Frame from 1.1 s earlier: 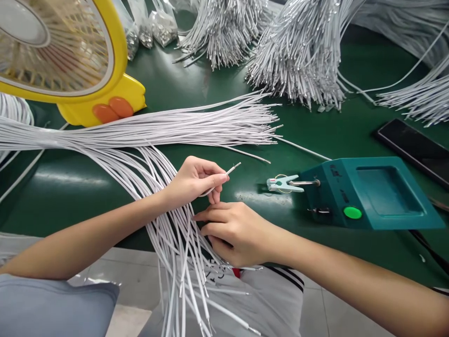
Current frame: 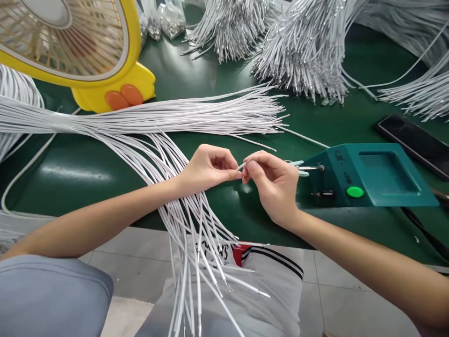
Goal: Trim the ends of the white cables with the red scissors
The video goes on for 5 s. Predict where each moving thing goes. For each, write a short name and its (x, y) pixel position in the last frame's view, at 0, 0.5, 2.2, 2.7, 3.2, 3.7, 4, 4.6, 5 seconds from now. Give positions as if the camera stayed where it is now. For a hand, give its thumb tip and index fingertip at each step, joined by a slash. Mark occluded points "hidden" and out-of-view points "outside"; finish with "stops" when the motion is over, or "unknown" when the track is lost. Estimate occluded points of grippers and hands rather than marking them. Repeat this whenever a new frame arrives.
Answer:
red-handled scissors: (442, 198) (442, 198) hidden (271, 187) (267, 185) (266, 188) (271, 190) (263, 190) (265, 190)
white cable: (224, 176) (225, 176) (214, 178) (214, 179) (214, 182) (216, 181) (215, 179) stops
left hand: (245, 178)/(237, 175) (245, 172)/(238, 174) (238, 163)/(237, 167) (237, 168)/(237, 173) (236, 171)/(239, 177) stops

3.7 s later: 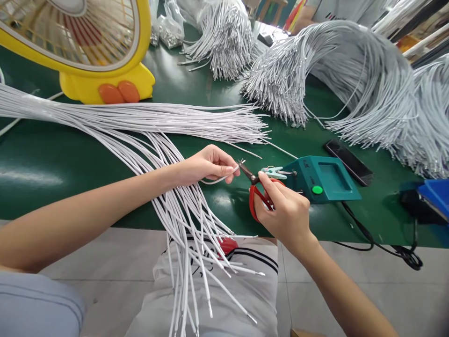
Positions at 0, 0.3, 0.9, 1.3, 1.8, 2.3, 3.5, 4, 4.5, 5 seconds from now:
red-handled scissors: (258, 186) (263, 187) (258, 187) (259, 187) (258, 188) (262, 191) (262, 199) (263, 199) (265, 195) (264, 192)
left hand: (240, 171)/(239, 176) (240, 169)/(239, 175) (239, 168)/(236, 178) (239, 169)/(238, 177) (239, 172)/(238, 178) (238, 172)/(239, 178) (236, 193)/(233, 188) (236, 194)/(231, 192) (241, 190)/(230, 190) (239, 189)/(231, 192)
right hand: (259, 189)/(258, 173) (262, 190)/(263, 174) (256, 189)/(259, 171) (259, 189)/(261, 173) (258, 191)/(259, 176) (262, 193)/(264, 178) (238, 193)/(253, 174) (237, 193)/(251, 176) (235, 191)/(253, 172) (236, 188)/(253, 170)

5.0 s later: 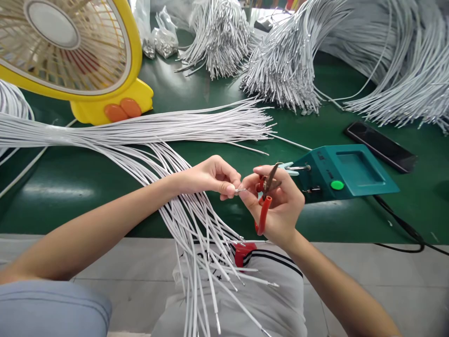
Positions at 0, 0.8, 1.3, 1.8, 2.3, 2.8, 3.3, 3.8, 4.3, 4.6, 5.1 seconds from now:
red-handled scissors: (265, 197) (259, 185) (261, 183) (261, 182) (260, 184) (258, 189) (269, 182) (348, 188) (408, 193) (420, 190) (448, 188)
white cable: (226, 189) (220, 179) (220, 177) (219, 177) (215, 178) (214, 178) (215, 175) (219, 175) (223, 178) (232, 198) hidden
left hand: (239, 194)/(233, 197) (237, 170)/(234, 177) (237, 166)/(234, 175) (236, 165)/(234, 174) (238, 167)/(235, 177) (240, 166)/(237, 173) (238, 159)/(236, 166) (237, 176)/(241, 175) (240, 182)/(243, 186) (247, 203)/(245, 208) (253, 232)/(248, 226)
right hand: (237, 193)/(253, 172) (252, 182)/(254, 166) (255, 179)/(258, 165) (255, 179)/(258, 164) (250, 182)/(253, 171) (249, 185)/(255, 173) (258, 176)/(262, 169) unknown

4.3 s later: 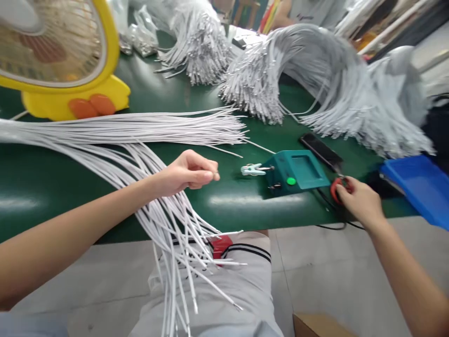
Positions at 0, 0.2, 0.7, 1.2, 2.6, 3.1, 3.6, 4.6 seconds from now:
red-handled scissors: (338, 186) (344, 183) (354, 181) (354, 181) (354, 181) hidden hidden hidden
white cable: (202, 176) (210, 193) hidden hidden hidden hidden hidden hidden
white cable: hidden hidden hidden hidden (212, 186) (204, 178) stops
left hand: (216, 179)/(219, 182) (222, 196)/(220, 201) (226, 220)/(223, 216) (218, 169)/(213, 179) (233, 182)/(231, 189) (212, 156)/(212, 162) (210, 153)/(211, 160) (210, 156)/(214, 163)
right hand: (336, 183)/(338, 179) (349, 180)/(348, 173) (247, 150)/(236, 148) (191, 190)/(182, 189) (194, 188)/(185, 191) (193, 189)/(182, 193) (198, 184)/(191, 192) (215, 155)/(214, 149)

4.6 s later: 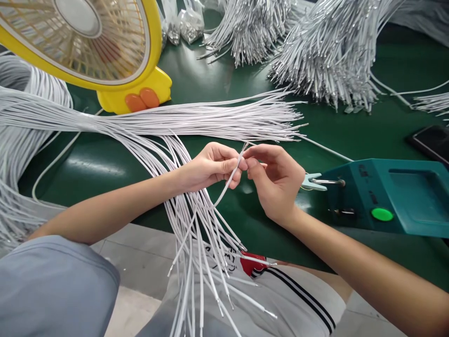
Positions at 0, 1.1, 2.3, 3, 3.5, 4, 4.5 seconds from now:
red-handled scissors: hidden hidden hidden outside (433, 213) (247, 168) (250, 172)
white cable: (227, 186) (229, 188) (229, 188) (227, 191) (217, 185) (218, 182) (220, 183)
left hand: (241, 160)/(246, 169) (246, 164)/(246, 171) (247, 167)/(246, 166) (250, 174)/(247, 175) (236, 162)/(241, 167) (236, 164)/(239, 167) (239, 166)/(241, 170)
right hand: (249, 159)/(249, 151) (250, 152)/(249, 161) (355, 189)/(348, 184) outside unknown

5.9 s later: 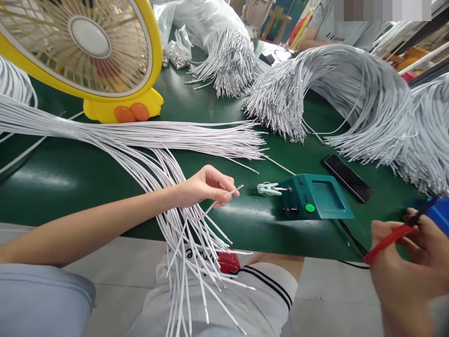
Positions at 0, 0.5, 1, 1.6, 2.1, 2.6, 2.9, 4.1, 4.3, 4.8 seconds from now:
red-handled scissors: hidden (427, 260) (438, 192) (226, 210) (268, 191) (273, 176) (269, 181) (266, 187) stops
white cable: (216, 201) (243, 241) hidden hidden hidden hidden hidden hidden hidden hidden
white cable: hidden hidden hidden (192, 147) (233, 157) (230, 198) (233, 206) (234, 212) (233, 214) (228, 205)
left hand: (233, 200)/(238, 197) (261, 240)/(253, 251) (303, 304)/(283, 294) (197, 149)/(198, 153) (238, 156)/(232, 160) (243, 190)/(242, 189) (245, 200)/(244, 198) (248, 209)/(241, 204) (247, 211)/(240, 205) (247, 208)/(236, 199)

